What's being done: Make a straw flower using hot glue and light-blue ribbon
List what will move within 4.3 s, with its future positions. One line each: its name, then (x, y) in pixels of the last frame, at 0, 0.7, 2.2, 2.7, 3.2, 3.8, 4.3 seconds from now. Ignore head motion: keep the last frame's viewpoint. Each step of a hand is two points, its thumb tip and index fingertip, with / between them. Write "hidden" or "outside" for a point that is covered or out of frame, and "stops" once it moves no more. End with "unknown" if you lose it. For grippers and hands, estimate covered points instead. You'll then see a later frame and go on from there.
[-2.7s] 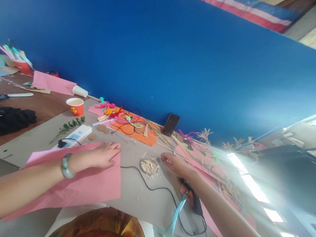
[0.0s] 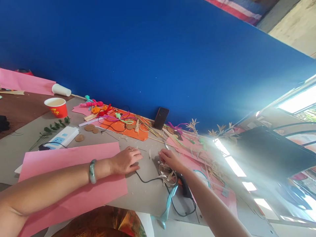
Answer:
clear round dish of straw pieces: (167, 173) (162, 165) (159, 163) (147, 163) (148, 162) (146, 161) (145, 161)
left hand: (140, 167)/(142, 161) (158, 176)/(158, 178) (159, 159)/(159, 160) (154, 155)/(152, 156) (147, 153)/(153, 150) (141, 168)/(140, 169) (130, 164)/(132, 164)
right hand: (158, 152)/(162, 160) (158, 145)/(162, 154) (162, 152)/(164, 159) (220, 153)/(215, 163) unknown

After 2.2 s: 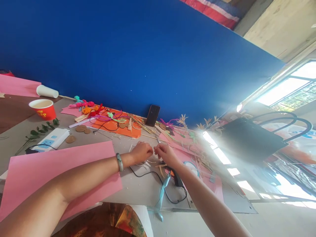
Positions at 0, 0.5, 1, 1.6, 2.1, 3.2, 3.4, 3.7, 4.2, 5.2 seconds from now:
clear round dish of straw pieces: (152, 157) (141, 159) (142, 158) (140, 156) stops
left hand: (152, 153)/(152, 155) (148, 150)/(145, 152) (140, 149)/(146, 146) (135, 163)/(135, 164) (124, 160)/(126, 160) (140, 165)/(140, 166) (135, 156)/(133, 159) (137, 151)/(135, 153) (128, 149)/(132, 150) (109, 146)/(104, 151)
right hand: (154, 147)/(157, 153) (205, 143)/(201, 152) unknown

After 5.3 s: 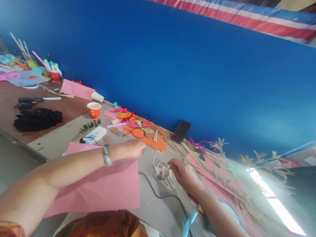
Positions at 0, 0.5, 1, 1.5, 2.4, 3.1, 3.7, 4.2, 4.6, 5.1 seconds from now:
left hand: (141, 152)/(137, 156) (147, 145)/(141, 152) (148, 151)/(143, 156) (147, 149)/(142, 153) (144, 146)/(144, 146) (144, 146)/(146, 145) (139, 138)/(140, 133) (141, 140)/(143, 137) (150, 150)/(151, 150) (148, 150)/(147, 152)
right hand: (172, 165)/(169, 167) (175, 158)/(174, 166) (159, 155)/(158, 158) (172, 151)/(171, 164) (164, 154)/(163, 153) (158, 168)/(160, 170) (164, 155)/(163, 155) (161, 151)/(162, 153) (153, 147)/(155, 151) (154, 146)/(156, 150)

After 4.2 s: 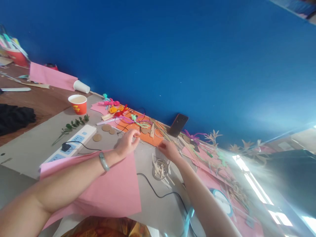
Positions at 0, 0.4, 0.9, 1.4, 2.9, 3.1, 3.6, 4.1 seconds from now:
small pale straw petal: hidden (150, 147) (148, 146) (142, 135) (146, 137) stops
left hand: (138, 138)/(140, 135) (148, 149)/(149, 148) (146, 149)/(145, 150) (141, 139)/(140, 141) (144, 142)/(144, 143) stops
right hand: (159, 147)/(160, 149) (152, 145)/(154, 149) (153, 144)/(155, 148) (161, 156)/(159, 157) (151, 149)/(153, 150) (151, 151)/(154, 150) (158, 149)/(158, 151) (160, 148)/(161, 152)

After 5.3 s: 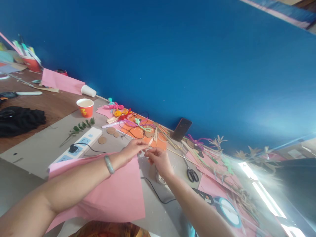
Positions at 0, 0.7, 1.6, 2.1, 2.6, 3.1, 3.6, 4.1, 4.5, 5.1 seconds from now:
black hot glue gun: (205, 197) (205, 197) (205, 197) (205, 197) (205, 197) (211, 203) (218, 195) (191, 175) (171, 162) (178, 150)
small pale straw petal: (151, 142) (151, 142) (152, 146) (152, 145) (151, 149) (149, 152) (151, 155) (156, 155) (152, 155) (155, 154)
left hand: (150, 146)/(149, 149) (151, 147)/(149, 148) (153, 150)/(151, 151) (152, 150)/(149, 151) (151, 154)/(147, 154) (149, 158)/(146, 156) (149, 158)/(146, 156) (154, 157)/(150, 155) (150, 156)/(148, 154) (153, 153)/(150, 154)
right hand: (145, 152)/(147, 153) (147, 150)/(150, 152) (152, 146)/(154, 150) (164, 149)/(164, 152) unknown

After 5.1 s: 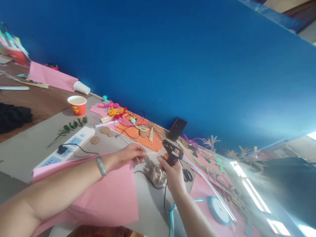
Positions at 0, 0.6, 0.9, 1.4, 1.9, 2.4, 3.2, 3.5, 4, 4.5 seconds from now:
black hot glue gun: (172, 151) (167, 148) (164, 148) (167, 148) (161, 156) (157, 157) stops
small pale straw petal: (150, 154) (149, 154) (150, 156) (150, 156) (147, 148) (151, 146) stops
right hand: (159, 156)/(163, 157) (154, 153)/(158, 155) (153, 155)/(158, 155) (157, 151)/(159, 154) (161, 162)/(162, 172) (160, 163)/(163, 175) (160, 163)/(162, 175) (160, 163)/(161, 173) stops

